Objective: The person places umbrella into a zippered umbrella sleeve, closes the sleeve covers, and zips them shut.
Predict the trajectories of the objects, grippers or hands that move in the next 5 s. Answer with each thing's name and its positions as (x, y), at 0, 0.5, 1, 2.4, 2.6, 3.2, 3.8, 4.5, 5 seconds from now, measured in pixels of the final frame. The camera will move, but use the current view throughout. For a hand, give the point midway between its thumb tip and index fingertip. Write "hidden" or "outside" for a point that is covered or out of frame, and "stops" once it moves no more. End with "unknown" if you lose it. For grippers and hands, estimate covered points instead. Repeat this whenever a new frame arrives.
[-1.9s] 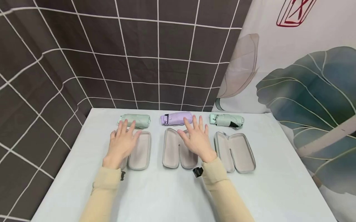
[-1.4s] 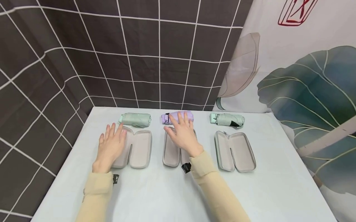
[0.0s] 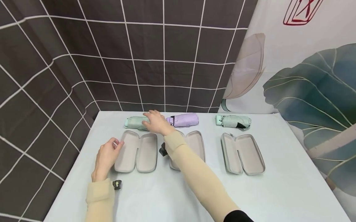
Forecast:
mint green folded umbrella: (140, 123) (140, 123) (140, 123) (144, 120) (147, 120) (155, 124) (154, 145) (151, 151) (148, 151)
right hand: (144, 117) (140, 117) (142, 124) (150, 122) (151, 122) (158, 129) (156, 149) (153, 155) (150, 152)

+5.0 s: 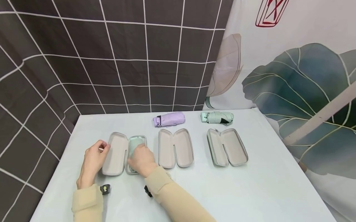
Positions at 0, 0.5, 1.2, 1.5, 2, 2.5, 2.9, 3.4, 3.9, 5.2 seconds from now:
pale green zippered umbrella case: (125, 154) (125, 154) (125, 154) (126, 153) (126, 153) (127, 153) (130, 153) (133, 153) (136, 153) (137, 153)
left hand: (108, 147) (108, 148) (108, 147) (109, 147) (112, 141) (116, 141) (123, 140) (134, 141) (139, 146) (141, 149)
right hand: (138, 153) (135, 153) (134, 154) (138, 148) (147, 146) stops

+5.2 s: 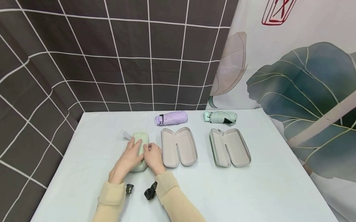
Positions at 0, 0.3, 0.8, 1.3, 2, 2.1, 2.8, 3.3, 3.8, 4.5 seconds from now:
left hand: (143, 147) (141, 147) (139, 148) (139, 148) (138, 147) (139, 148) (128, 143) (130, 146) (129, 147) (128, 152)
right hand: (148, 145) (148, 145) (148, 143) (148, 143) (141, 144) (140, 145) (136, 144) (136, 146) (140, 150) (141, 154)

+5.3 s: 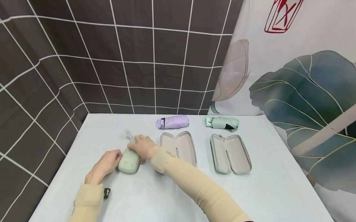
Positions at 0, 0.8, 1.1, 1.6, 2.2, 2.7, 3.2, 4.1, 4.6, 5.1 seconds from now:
pale green zippered umbrella case: (133, 155) (130, 154) (129, 154) (128, 152) (127, 149) (126, 148) stops
left hand: (122, 159) (114, 162) (112, 163) (107, 165) (107, 165) (109, 164) (109, 164) (113, 158) (117, 158) (119, 158)
right hand: (136, 157) (133, 156) (133, 156) (130, 153) (129, 148) (128, 148) (132, 146) (129, 147) (132, 147) (134, 148)

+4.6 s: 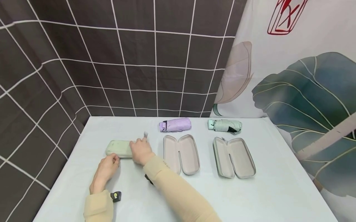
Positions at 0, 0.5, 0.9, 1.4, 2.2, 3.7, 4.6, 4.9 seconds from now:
pale green zippered umbrella case: (126, 149) (127, 149) (128, 149) (129, 149) (128, 150) (132, 151) stops
left hand: (119, 162) (120, 162) (124, 162) (126, 164) (125, 165) (116, 168) stops
right hand: (134, 150) (136, 151) (134, 154) (131, 156) (126, 150) (135, 150) (136, 154) (138, 153)

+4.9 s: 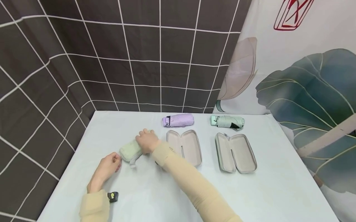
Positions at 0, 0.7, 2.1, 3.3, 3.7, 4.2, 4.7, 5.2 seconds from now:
left hand: (120, 161) (118, 155) (118, 144) (121, 145) (126, 142) (131, 138) (129, 134) (126, 130)
right hand: (142, 147) (142, 147) (142, 152) (139, 152) (136, 153) (134, 154) (138, 154) (146, 151)

